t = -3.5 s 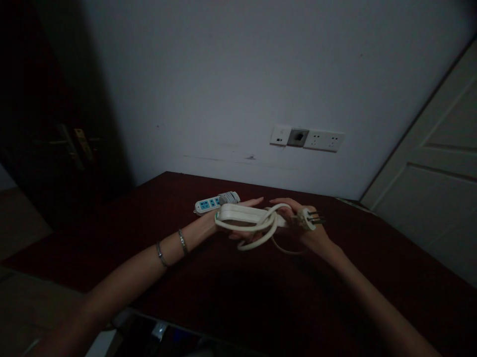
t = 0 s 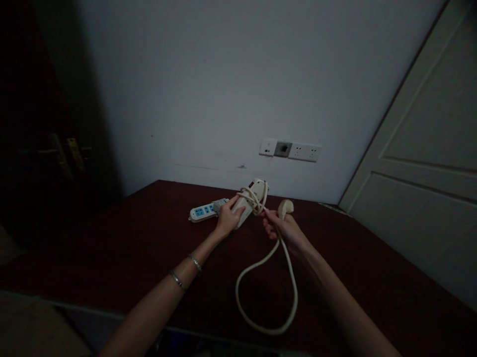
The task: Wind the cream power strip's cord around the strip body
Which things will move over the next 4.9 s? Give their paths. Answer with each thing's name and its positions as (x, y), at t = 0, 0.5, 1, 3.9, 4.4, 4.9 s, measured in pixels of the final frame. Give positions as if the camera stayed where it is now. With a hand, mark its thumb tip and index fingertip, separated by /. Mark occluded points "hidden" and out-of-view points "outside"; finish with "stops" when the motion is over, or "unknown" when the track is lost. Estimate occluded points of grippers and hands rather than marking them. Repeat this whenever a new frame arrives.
cream power strip with cord: (250, 202) (250, 201) (252, 202) (226, 207) (224, 208) (221, 211)
right hand: (263, 211)/(261, 216) (261, 203)/(272, 220) (255, 210)/(259, 223) (219, 229)/(216, 229) (221, 228)/(226, 239) (206, 248)/(206, 249)

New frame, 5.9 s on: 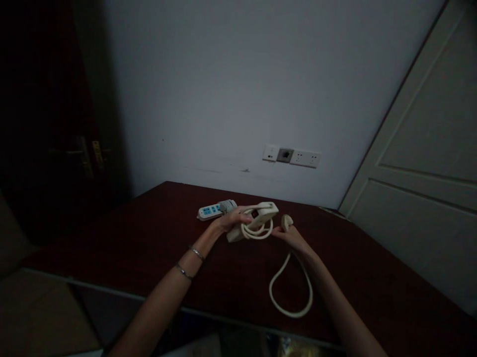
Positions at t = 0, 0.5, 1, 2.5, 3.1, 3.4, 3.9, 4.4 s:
cream power strip with cord: (253, 220) (272, 241) (261, 234) (238, 213) (244, 210) (242, 209) (248, 210) (248, 207)
left hand: (251, 221)/(261, 211) (265, 263)/(274, 222) (271, 242)/(275, 224) (245, 201)/(237, 200) (245, 206)/(246, 202) (251, 210)/(242, 194) (257, 214)/(243, 192) (250, 208)/(248, 199)
right hand: (268, 231)/(276, 236) (273, 218)/(283, 222) (271, 215)/(276, 218) (276, 282)/(265, 280) (308, 238)/(307, 246) (320, 245)/(320, 253) (261, 300)/(247, 280) (280, 284)/(272, 294)

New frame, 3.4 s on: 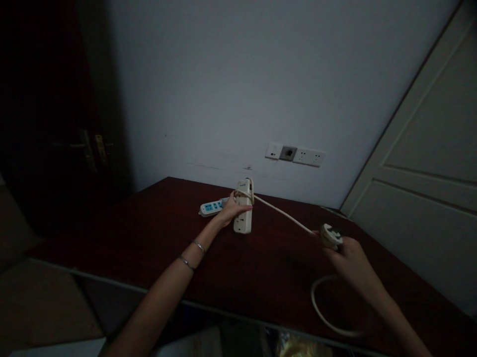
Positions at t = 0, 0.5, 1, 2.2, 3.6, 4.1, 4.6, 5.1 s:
cream power strip with cord: (244, 206) (250, 207) (249, 204) (254, 212) (247, 209) (246, 209) (244, 220) (246, 219)
left hand: (252, 208)/(243, 192) (259, 211)/(245, 189) (252, 205)/(250, 196) (260, 223)/(253, 192) (260, 216)/(245, 189) (253, 217)/(244, 195) (261, 220)/(249, 202) (261, 221)/(249, 198)
right hand: (321, 244)/(321, 251) (261, 296)/(247, 276) (281, 281)/(273, 291) (274, 210)/(278, 214) (261, 217)/(260, 223) (263, 237)/(254, 234) (267, 214)/(272, 224) (267, 215)/(269, 224)

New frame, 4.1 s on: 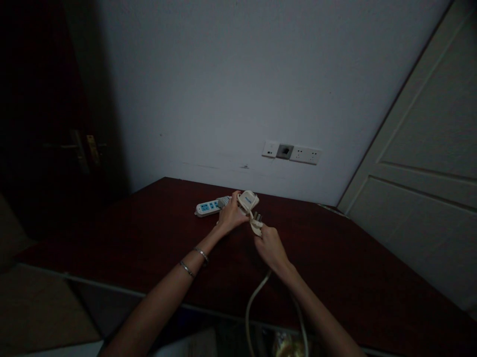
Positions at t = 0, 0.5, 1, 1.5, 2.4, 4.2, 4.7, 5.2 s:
cream power strip with cord: (243, 208) (241, 219) (243, 219) (242, 219) (232, 207) (233, 231) (241, 221) (232, 233)
left hand: (250, 216)/(241, 194) (258, 219)/(246, 201) (258, 220)/(246, 198) (255, 220)/(242, 196) (233, 188)/(236, 193) (245, 232)/(236, 214) unknown
right hand: (260, 237)/(251, 234) (264, 213)/(269, 223) (264, 214)/(266, 223) (259, 239)/(254, 231) (247, 230)/(244, 240) (291, 199)/(274, 202) (318, 177)/(308, 192) (269, 205)/(264, 206)

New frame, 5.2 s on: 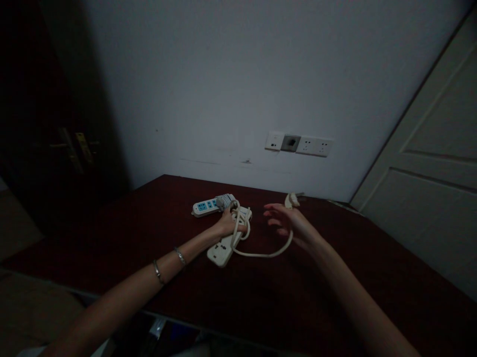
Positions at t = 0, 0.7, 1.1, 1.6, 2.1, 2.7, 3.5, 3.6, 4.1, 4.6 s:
cream power strip with cord: (230, 237) (233, 243) (235, 244) (241, 243) (240, 242) (239, 241) (237, 242) (237, 242) (243, 242) (248, 241)
left hand: (247, 229)/(239, 207) (245, 233)/(240, 213) (235, 233)/(239, 214) (231, 269)/(232, 209) (235, 250)/(228, 209) (235, 238)/(231, 219) (217, 275)/(220, 224) (218, 276)/(220, 225) (227, 272)/(231, 220) (229, 249)/(243, 215)
right hand: (271, 206)/(266, 207) (278, 209)/(276, 215) (288, 206)/(287, 211) (296, 213)/(297, 218) (288, 211)/(289, 219) (304, 217)/(306, 214) (314, 216)/(321, 216) (313, 217)/(320, 217) (291, 219)/(297, 219) (281, 214)/(282, 216)

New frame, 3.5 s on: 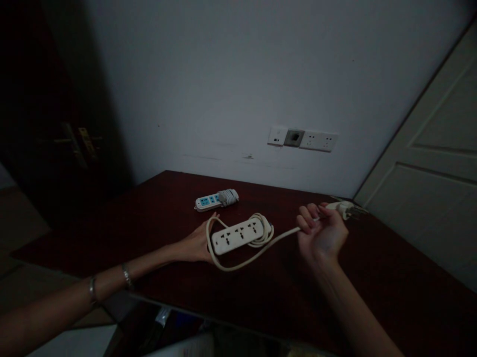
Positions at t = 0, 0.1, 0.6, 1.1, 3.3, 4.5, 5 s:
cream power strip with cord: (239, 235) (239, 235) (246, 236) stops
left hand: (220, 268)/(223, 218) (220, 269)/(223, 219) (230, 264)/(233, 214) (231, 242)/(245, 209) (256, 206)/(252, 205) (253, 209)/(244, 208) unknown
right hand: (318, 209)/(325, 209) (317, 210)/(324, 211) (294, 213)/(300, 213) (284, 208)/(285, 210) (289, 212)/(292, 217) (256, 175)/(253, 166) (217, 182)/(206, 178)

